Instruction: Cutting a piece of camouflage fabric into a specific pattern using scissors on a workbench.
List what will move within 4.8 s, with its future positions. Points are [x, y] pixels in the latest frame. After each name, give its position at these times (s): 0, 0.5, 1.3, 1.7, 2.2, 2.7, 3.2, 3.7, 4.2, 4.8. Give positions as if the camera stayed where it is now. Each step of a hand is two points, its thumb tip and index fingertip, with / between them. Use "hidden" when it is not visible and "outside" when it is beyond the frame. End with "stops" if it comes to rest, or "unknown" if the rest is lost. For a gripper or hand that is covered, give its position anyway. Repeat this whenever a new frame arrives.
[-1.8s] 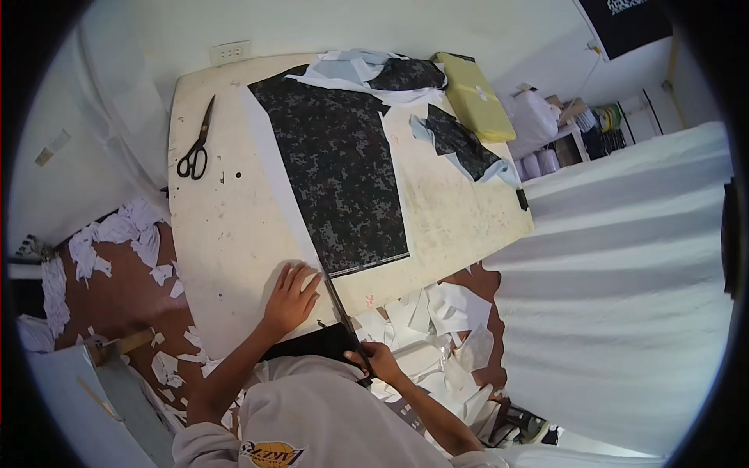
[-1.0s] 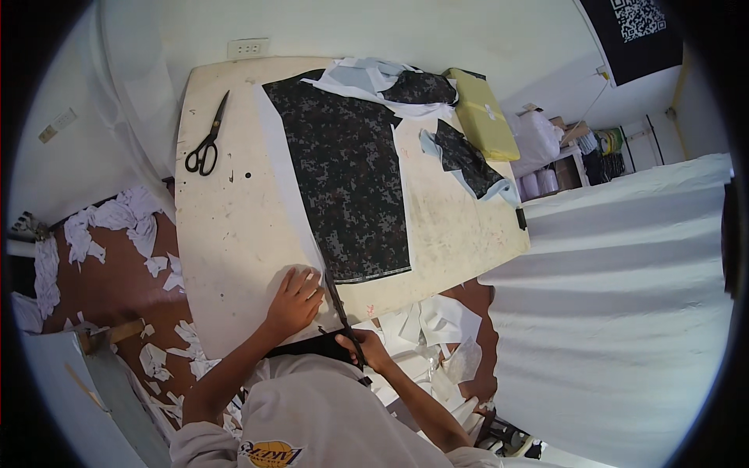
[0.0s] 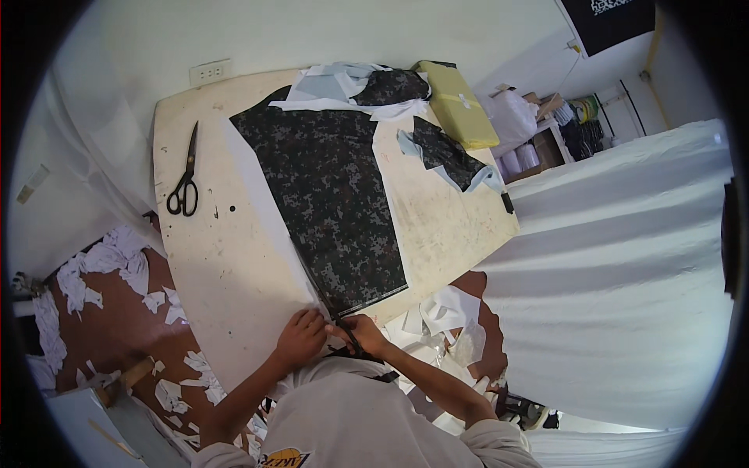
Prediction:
large black tailor's scissors: [322, 297] [315, 281] [298, 254] [292, 236] [286, 215] [288, 195] [283, 181] [269, 169] [297, 202] [394, 193]
camouflage fabric panel: [330, 201] [330, 201] [330, 201] [330, 201] [330, 201] [330, 201] [330, 201] [330, 201] [330, 201] [313, 214]
white fabric offcut strip: hidden hidden hidden hidden hidden hidden hidden [252, 186] [253, 197] [210, 202]
left hand: [324, 334]/[324, 326] [323, 336]/[328, 326] [325, 337]/[327, 330] [324, 339]/[323, 336] [325, 342]/[328, 336] [326, 344]/[330, 336] [326, 348]/[334, 336] [324, 348]/[337, 342] [307, 299]/[308, 281] [353, 310]/[345, 277]
right hand: [329, 327]/[345, 337] [315, 305]/[334, 319] [288, 267]/[311, 284] [281, 244]/[303, 265] [277, 224]/[301, 242] [283, 204]/[307, 220] [276, 191]/[301, 203] [259, 176]/[284, 191] [284, 216]/[311, 216] [391, 219]/[402, 218]

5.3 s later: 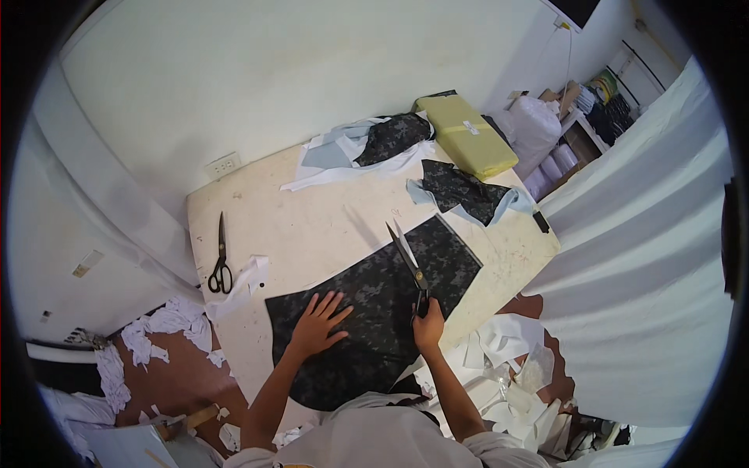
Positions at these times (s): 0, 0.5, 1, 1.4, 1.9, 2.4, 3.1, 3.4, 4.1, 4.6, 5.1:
large black tailor's scissors: [417, 276] [330, 197] [426, 374] [391, 436] [355, 401] [358, 389] stops
camouflage fabric panel: [372, 310] [338, 277] [363, 276] [370, 281] stops
left hand: [347, 333]/[351, 307] [361, 315]/[345, 291] [417, 358]/[416, 335] [377, 309]/[388, 297] [333, 306]/[340, 285] [334, 308]/[340, 286] [331, 309]/[339, 289] [335, 344]/[344, 329] [334, 354]/[338, 339] stops
right hand: [414, 303]/[425, 302] [347, 229]/[357, 221] [412, 416]/[422, 405] [388, 467]/[393, 467] [347, 428]/[357, 435] [350, 410]/[361, 418] [351, 418]/[360, 430] [360, 424]/[367, 435] [354, 413]/[363, 423] [357, 417]/[370, 426] [361, 419]/[374, 430]

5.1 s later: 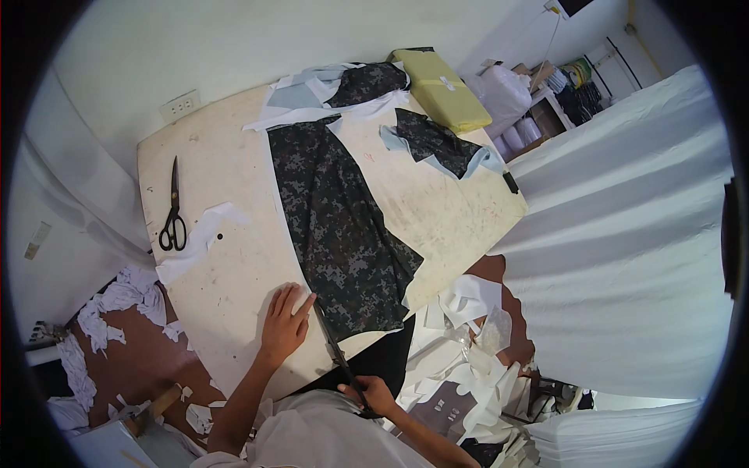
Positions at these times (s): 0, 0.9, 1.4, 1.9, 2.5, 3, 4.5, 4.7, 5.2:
large black tailor's scissors: [337, 352] [344, 352] [393, 269] [409, 271] [341, 376] [333, 369] [325, 335] [319, 321] [312, 307]
left hand: [303, 316]/[308, 298] [303, 320]/[305, 303] [300, 228]/[296, 208] [289, 209]/[277, 184] [296, 323]/[299, 309] [293, 327]/[300, 315] [297, 328]/[302, 319] stops
right hand: [340, 387]/[354, 398] [349, 394]/[363, 388] [374, 313]/[404, 295] [391, 300]/[420, 296] [352, 413]/[365, 407] [337, 401]/[345, 404] [324, 355]/[339, 367] [320, 343]/[336, 356] [311, 331]/[330, 346]

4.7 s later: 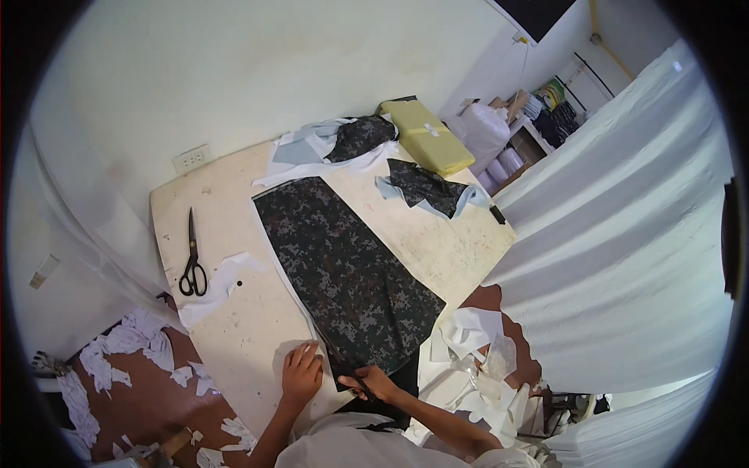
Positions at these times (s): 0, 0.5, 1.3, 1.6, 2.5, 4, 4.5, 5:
large black tailor's scissors: [337, 358] [330, 346] [320, 328] [317, 321] [296, 299] [274, 247] [277, 236] [295, 258]
right hand: [340, 378]/[355, 389] [331, 367]/[348, 380] [312, 339]/[332, 356] [307, 334]/[329, 346] [285, 299]/[305, 317] [271, 256]/[291, 271] [277, 250]/[298, 261] [289, 268]/[309, 278]

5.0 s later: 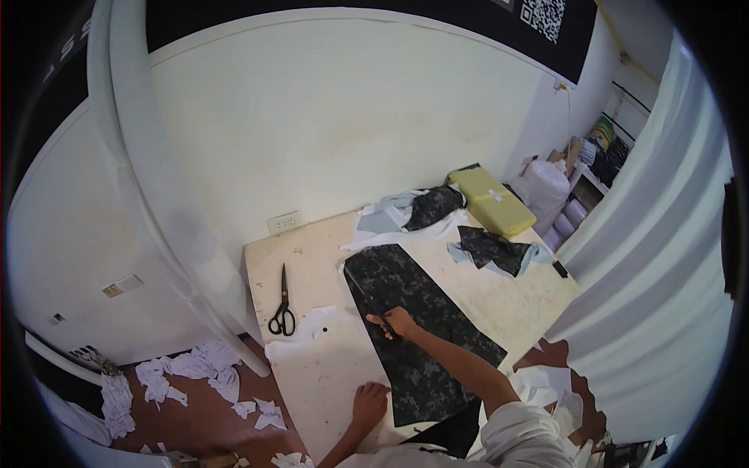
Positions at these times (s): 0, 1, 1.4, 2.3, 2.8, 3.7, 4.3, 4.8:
large black tailor's scissors: [374, 309] [398, 391] [427, 391] [466, 420] [464, 410] [491, 345] stops
camouflage fabric panel: [424, 328] [424, 328] [424, 328] [469, 261] [480, 243] stops
white-bordered camouflage fabric panel: [380, 219] [380, 219] [380, 219] [380, 219] [385, 220] [415, 352] [423, 467] outside
crumpled camouflage fabric piece: [433, 207] [433, 207] [433, 207] [433, 207] [433, 207] [472, 322] [412, 399] [402, 362]
left hand: [385, 398]/[389, 391] [246, 467]/[239, 465] [206, 359]/[205, 347] [483, 232]/[475, 231] [363, 257]/[360, 244] [352, 393]/[362, 391] [249, 420]/[260, 417] [260, 413]/[268, 408]
right hand: [368, 319]/[386, 329] [414, 420]/[430, 420] [418, 414]/[422, 419] [444, 443]/[443, 448] [442, 432]/[446, 442] [419, 376]/[425, 349] [533, 408]/[514, 404] [407, 346]/[406, 334]

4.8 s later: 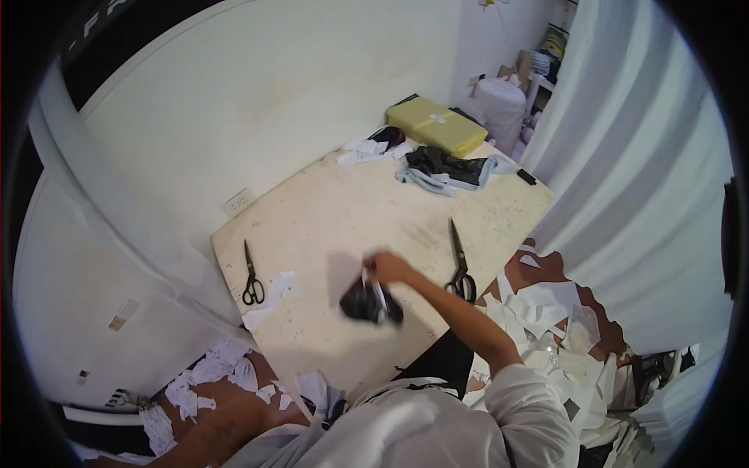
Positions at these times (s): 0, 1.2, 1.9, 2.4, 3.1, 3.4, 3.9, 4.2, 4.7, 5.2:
large black tailor's scissors: [460, 264] [460, 264] [460, 264] [460, 264] [460, 264] [460, 264] [460, 264] [460, 264] [460, 264] [468, 288]
white-bordered camouflage fabric panel: [322, 427] [372, 353] [346, 276] [363, 236] [336, 246] [341, 265] [345, 287] [348, 292] [344, 227] [344, 227]
crumpled camouflage fabric piece: [370, 301] [358, 145] stops
left hand: [207, 360]/[212, 354] [291, 299]/[281, 284] [245, 276]/[240, 277] [328, 274]/[322, 253] [344, 312]/[342, 289] [324, 312]/[321, 291] [319, 343]/[319, 320] [323, 283]/[307, 254] [378, 300]/[373, 275] [401, 318]/[396, 295]
right hand: [369, 283]/[366, 273] [415, 336]/[414, 322] [434, 187]/[430, 178] [391, 253]/[398, 234] [371, 280]/[373, 277] [414, 275]/[423, 262] [416, 346]/[421, 327] [369, 291]/[368, 269] [441, 266]/[447, 245] [471, 322]/[477, 312]

